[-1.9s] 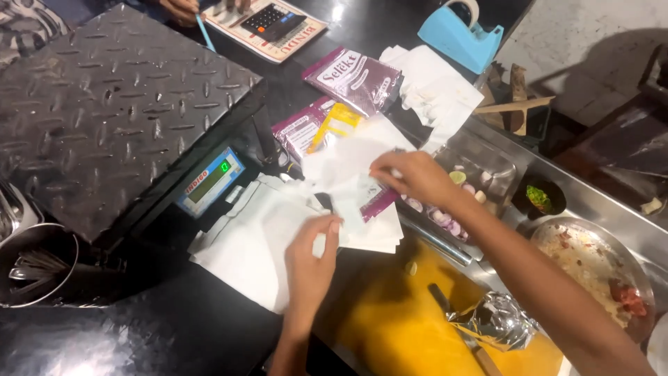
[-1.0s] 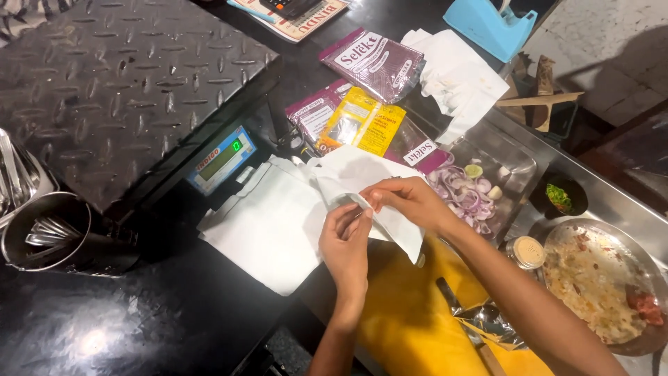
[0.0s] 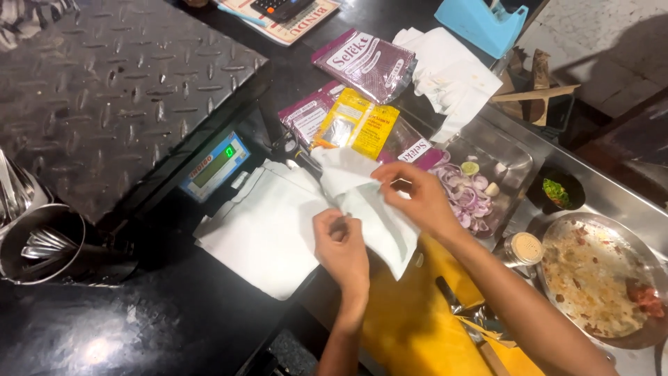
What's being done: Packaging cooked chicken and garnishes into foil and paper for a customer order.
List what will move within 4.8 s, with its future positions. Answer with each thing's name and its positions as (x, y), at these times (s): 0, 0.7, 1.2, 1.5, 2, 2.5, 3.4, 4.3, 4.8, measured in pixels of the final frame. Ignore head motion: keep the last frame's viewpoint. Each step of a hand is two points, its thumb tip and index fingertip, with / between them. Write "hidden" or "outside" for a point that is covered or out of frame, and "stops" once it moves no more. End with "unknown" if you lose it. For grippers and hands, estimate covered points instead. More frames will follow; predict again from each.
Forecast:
white carry bag with green print: (378, 217) (442, 246) (463, 339) outside outside outside outside outside outside
plain white carry bag: hidden (352, 224) (312, 204) stops
left hand: (354, 219)/(344, 212) (351, 228)/(348, 209) (411, 287)/(404, 276) (479, 361)/(478, 340) (458, 374)/outside outside/(485, 349) outside/(485, 350) outside/(502, 353) outside/(522, 358)
right hand: (380, 198)/(375, 185) (470, 190)/(470, 164) (490, 298)/(493, 268) (498, 358)/(492, 323) outside/(481, 365) outside/(494, 372) outside/(495, 375) outside/(493, 375) outside/(494, 374)

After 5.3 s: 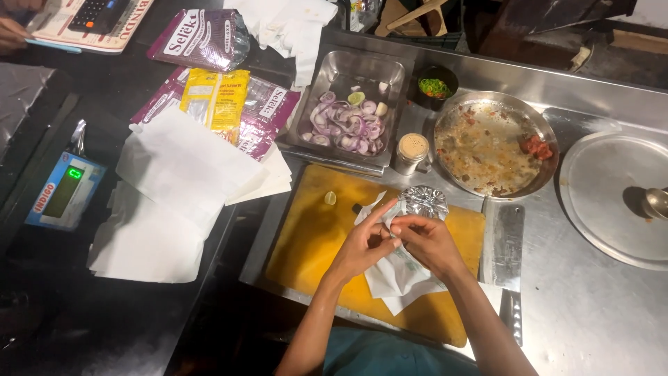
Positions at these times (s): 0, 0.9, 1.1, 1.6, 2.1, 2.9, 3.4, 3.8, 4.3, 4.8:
white carry bag with green print: (397, 268) (396, 226) (392, 220) (394, 223) (391, 214) (329, 165) (314, 178) (318, 127) (344, 207) (345, 218)
silver foil food packet: (423, 204) (423, 204) (423, 204) (423, 204) (423, 204) (423, 204) (423, 204) (399, 210) (405, 197) (408, 200)
left hand: (397, 246)/(393, 201) (370, 225)/(365, 197) (373, 221)/(365, 194) (354, 186)/(360, 183) (362, 198)/(373, 198) (355, 231)/(339, 211) (330, 172)/(305, 169) (336, 160)/(315, 153) (372, 239)/(371, 234) (332, 273)/(320, 251)
right hand: (399, 231)/(393, 225) (417, 213)/(427, 196) (414, 216)/(420, 200) (422, 214)/(427, 200) (432, 186)/(442, 172) (401, 197)/(407, 179) (404, 236)/(404, 229) (422, 214)/(430, 202) (396, 210)/(422, 176) (403, 203)/(420, 190)

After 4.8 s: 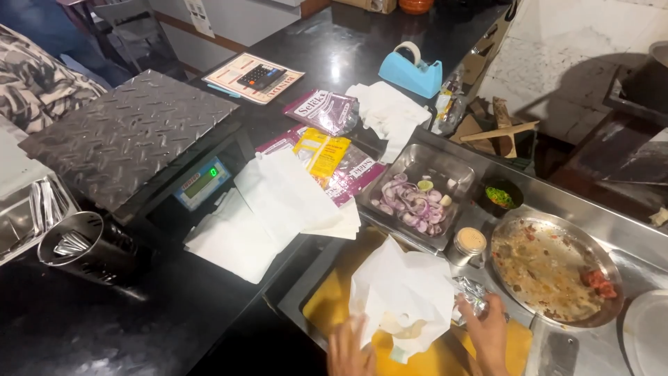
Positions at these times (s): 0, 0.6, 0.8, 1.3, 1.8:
white carry bag with green print: (402, 296) (425, 293) (430, 285) (401, 298) (413, 291)
silver foil food packet: (470, 300) (517, 370) (446, 338) (411, 336) hidden
left hand: (373, 347)/(370, 319) (385, 317)/(382, 304) (397, 332)/(393, 317) (390, 335)/(384, 325) (438, 375)/(435, 331)
right hand: (461, 302)/(481, 296) outside (470, 354)/(466, 347) (420, 333)/(426, 314) (431, 314)/(429, 304)

